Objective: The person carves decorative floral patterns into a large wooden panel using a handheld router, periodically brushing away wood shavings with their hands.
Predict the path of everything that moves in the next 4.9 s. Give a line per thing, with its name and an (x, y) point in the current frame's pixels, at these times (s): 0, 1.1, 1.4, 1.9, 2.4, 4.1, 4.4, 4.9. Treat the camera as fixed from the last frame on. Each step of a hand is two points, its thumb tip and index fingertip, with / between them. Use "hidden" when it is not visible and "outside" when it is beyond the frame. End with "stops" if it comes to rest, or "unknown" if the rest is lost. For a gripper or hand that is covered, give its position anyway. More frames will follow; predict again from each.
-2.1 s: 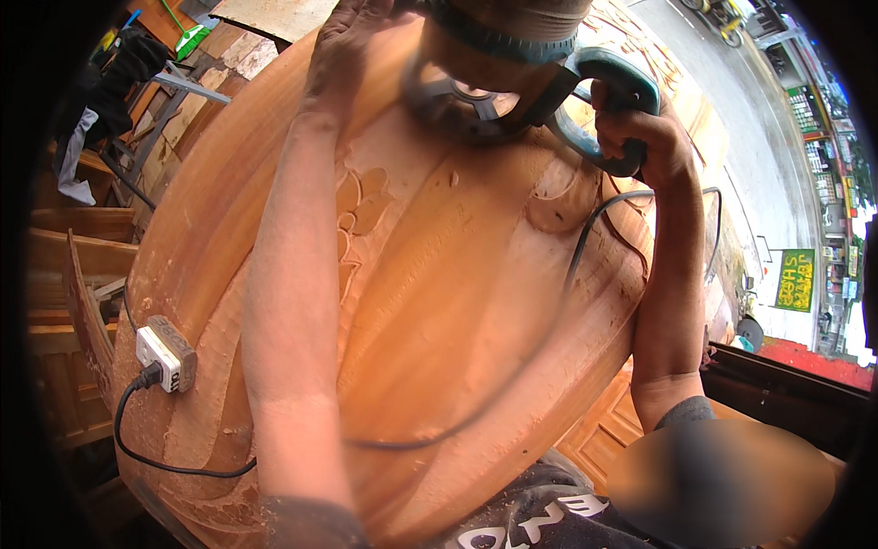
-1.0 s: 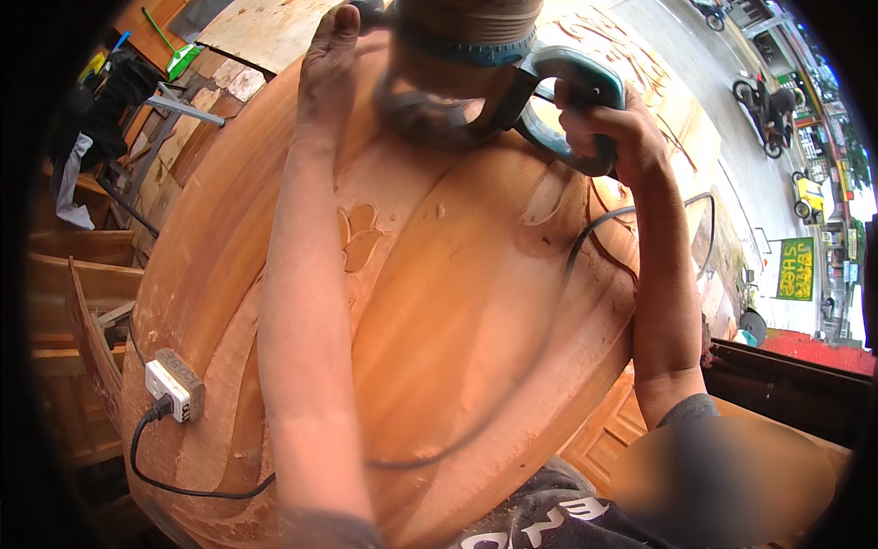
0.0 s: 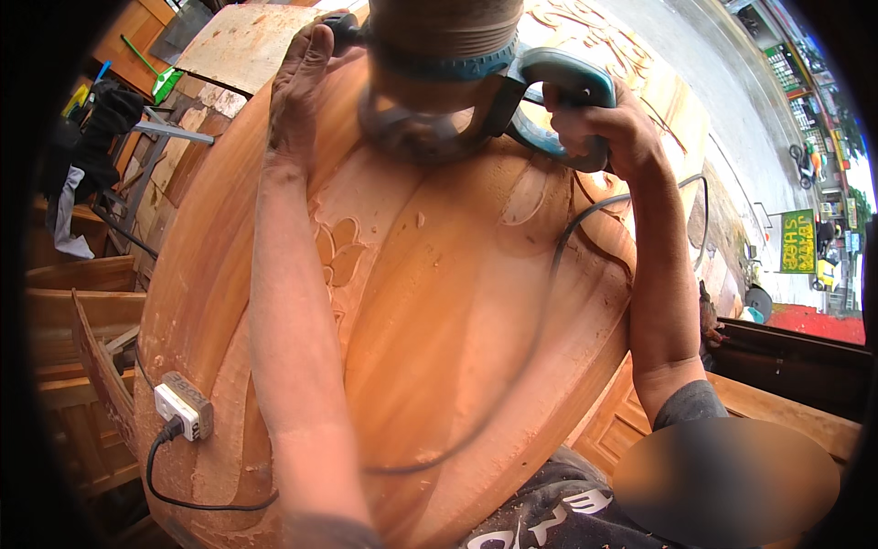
teal and gray handheld router: (446, 66) (451, 62) (440, 53) (440, 48) (448, 54) (452, 52) (449, 50) (457, 46)
left hand: (316, 31)/(336, 26) (329, 30)/(347, 22) (322, 29)/(337, 25) (326, 22)/(340, 19) (331, 19)/(349, 12) (334, 11)/(363, 5) (333, 10)/(363, 1) (343, 16)/(365, 11)
right hand: (561, 120)/(555, 111) (564, 112)/(557, 105) (552, 107)/(540, 97) (550, 102)/(543, 94) (560, 108)/(552, 98) (563, 101)/(556, 96) (557, 96)/(552, 91) (564, 100)/(559, 94)

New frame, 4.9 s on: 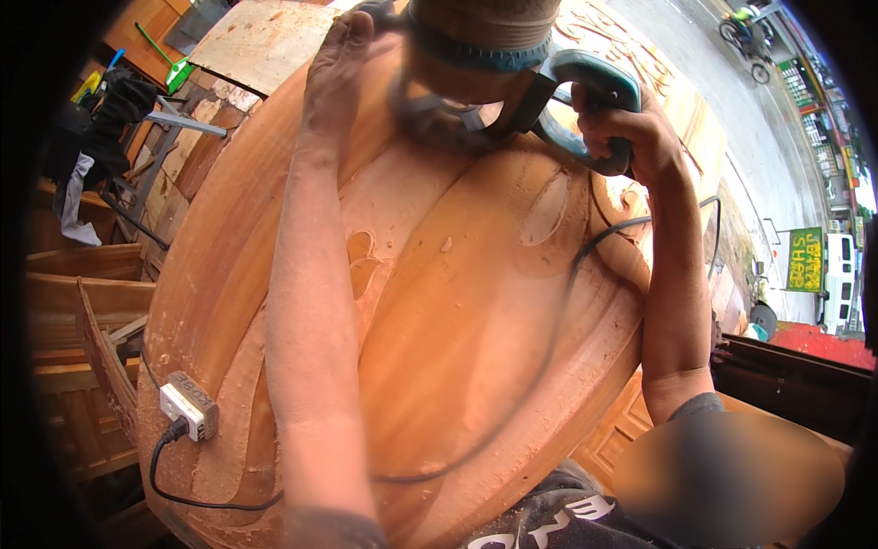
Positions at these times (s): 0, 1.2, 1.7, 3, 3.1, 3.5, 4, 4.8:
teal and gray handheld router: (480, 58) (495, 73) (488, 81) (488, 55) (482, 52) (446, 59) (467, 32) (472, 35)
left hand: (363, 19)/(385, 14) (372, 14)/(396, 4) (373, 17)/(395, 6) (367, 15)/(383, 4) (365, 20)/(378, 11) (329, 65)/(336, 48) (311, 71)/(311, 48) (275, 182)/(252, 164)
right hand: (587, 119)/(581, 112) (605, 125)/(594, 112) (604, 116)/(586, 95) (595, 116)/(580, 97) (586, 123)/(571, 91) (567, 133)/(554, 103) (561, 139)/(548, 98) (542, 143)/(534, 97)

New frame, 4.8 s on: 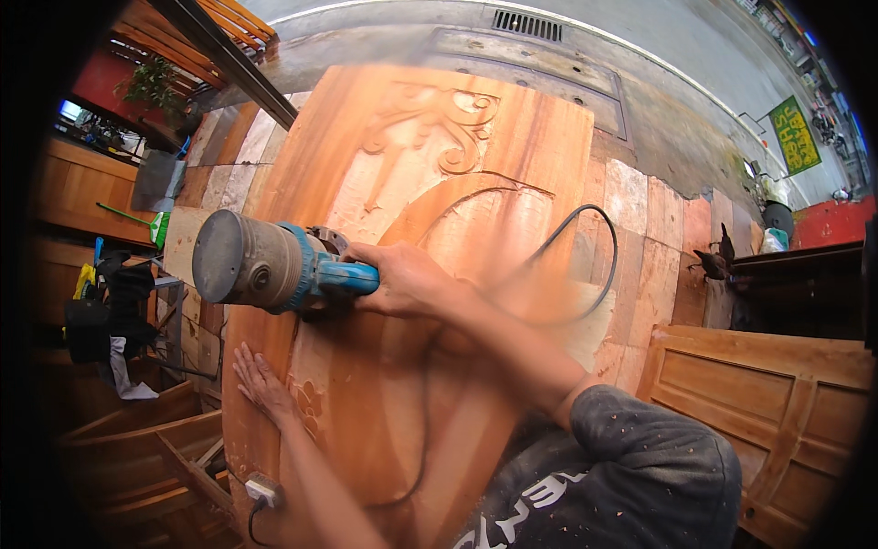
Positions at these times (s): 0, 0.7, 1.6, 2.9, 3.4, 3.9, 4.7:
teal and gray handheld router: (281, 266) (283, 262) (339, 279) (334, 272) (333, 270) (314, 276) (296, 262)
right hand: (357, 304)/(345, 265) (361, 299)/(350, 260) (365, 281)/(361, 254) (373, 269)/(375, 258) (369, 273)/(368, 256) (353, 286)/(362, 248) (442, 397)/(432, 374)

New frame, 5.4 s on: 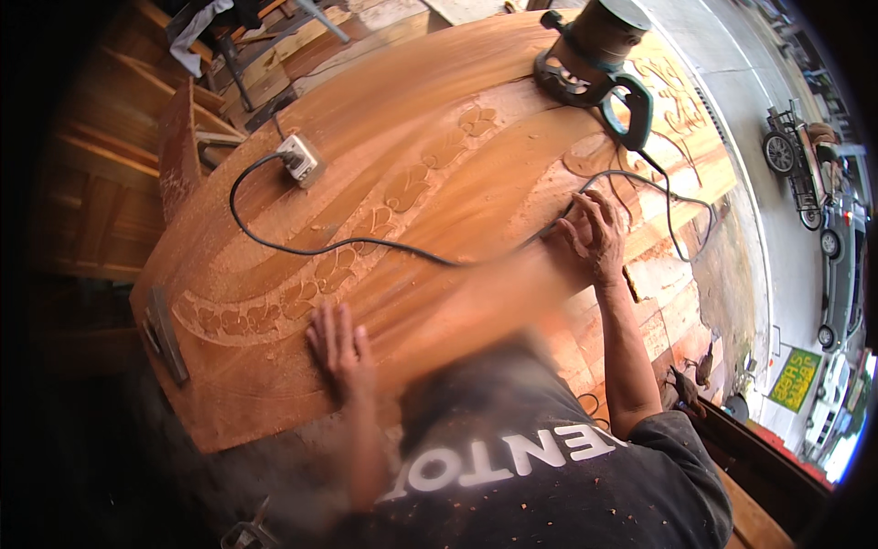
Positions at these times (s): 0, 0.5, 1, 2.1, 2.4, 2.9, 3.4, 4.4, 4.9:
left hand: (361, 328)/(348, 303) (347, 329)/(322, 305) (348, 326)/(321, 301) (327, 322)/(311, 300) (325, 319)/(308, 302) (338, 315)/(318, 293) (339, 320)/(317, 296) (327, 316)/(312, 300) (325, 317)/(308, 301)
right hand: (564, 221)/(579, 194) (558, 215)/(580, 193) (549, 211)/(573, 190) (545, 205)/(564, 187) (547, 202)/(566, 184) (560, 207)/(579, 187) (561, 203)/(579, 183) (538, 199)/(550, 194) (553, 208)/(569, 206)

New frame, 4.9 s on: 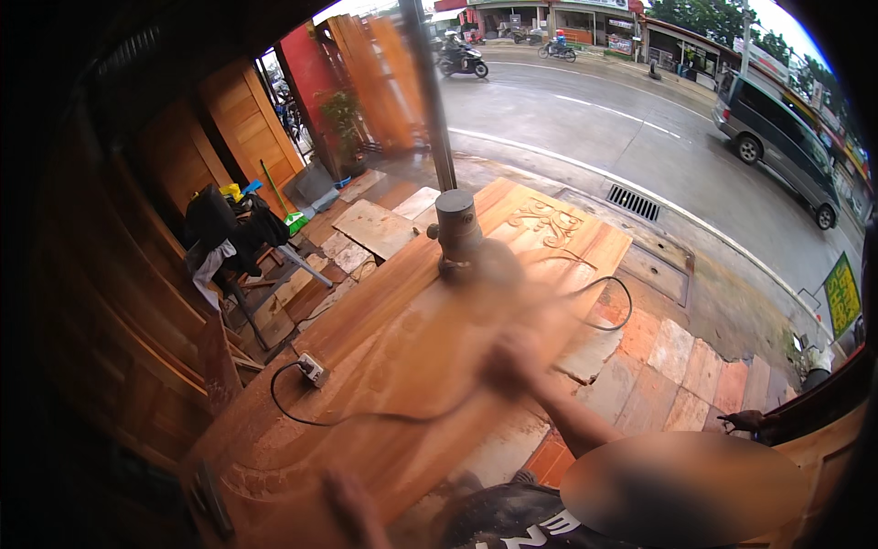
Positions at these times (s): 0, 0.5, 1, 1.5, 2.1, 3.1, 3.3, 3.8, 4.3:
white power socket on wooden block: (311, 369) (311, 369) (311, 369) (313, 372) (253, 417) (253, 408) stops
black power cord: (460, 402) (460, 402) (460, 402) (460, 402) (460, 402) (460, 402) (501, 373) (501, 354) (509, 460)
left hand: (350, 475)/(337, 467) (290, 461)/(280, 452) (266, 386)/(263, 375) (296, 361)/(297, 354) (236, 427)/(236, 422) (248, 464)/(231, 462) (355, 454)/(339, 438) (436, 410)/(434, 404) (393, 520)/(390, 517)
right hand: (488, 355)/(499, 348) (502, 344)/(508, 331) (511, 340)/(515, 328) (510, 339)/(513, 329) (509, 343)/(513, 331) (514, 337)/(520, 325) (586, 326)/(593, 312) (610, 279)/(615, 274) (609, 291)/(613, 281)

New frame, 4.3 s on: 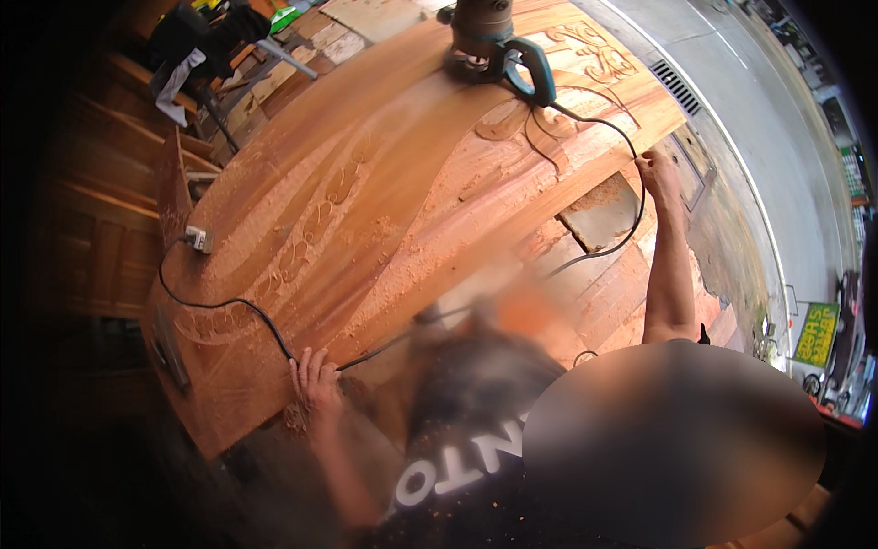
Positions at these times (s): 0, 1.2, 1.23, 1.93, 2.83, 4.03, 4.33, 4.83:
black power cord: (473, 305) (334, 403) (336, 404) (320, 290) (365, 207) stops
left hand: (337, 370)/(334, 366) (267, 388)/(256, 368) (266, 388)/(255, 368) (279, 343)/(264, 316) (248, 372)/(224, 367) (270, 326)/(244, 315) (263, 276)/(252, 252) (230, 293)/(218, 278)
right hand: (640, 159)/(648, 152) (496, 195)/(512, 166) (498, 195)/(514, 165) (275, 344)/(257, 320) (325, 220)/(325, 206) (323, 226)/(324, 213) (331, 223)/(330, 209) (333, 222)/(333, 206)

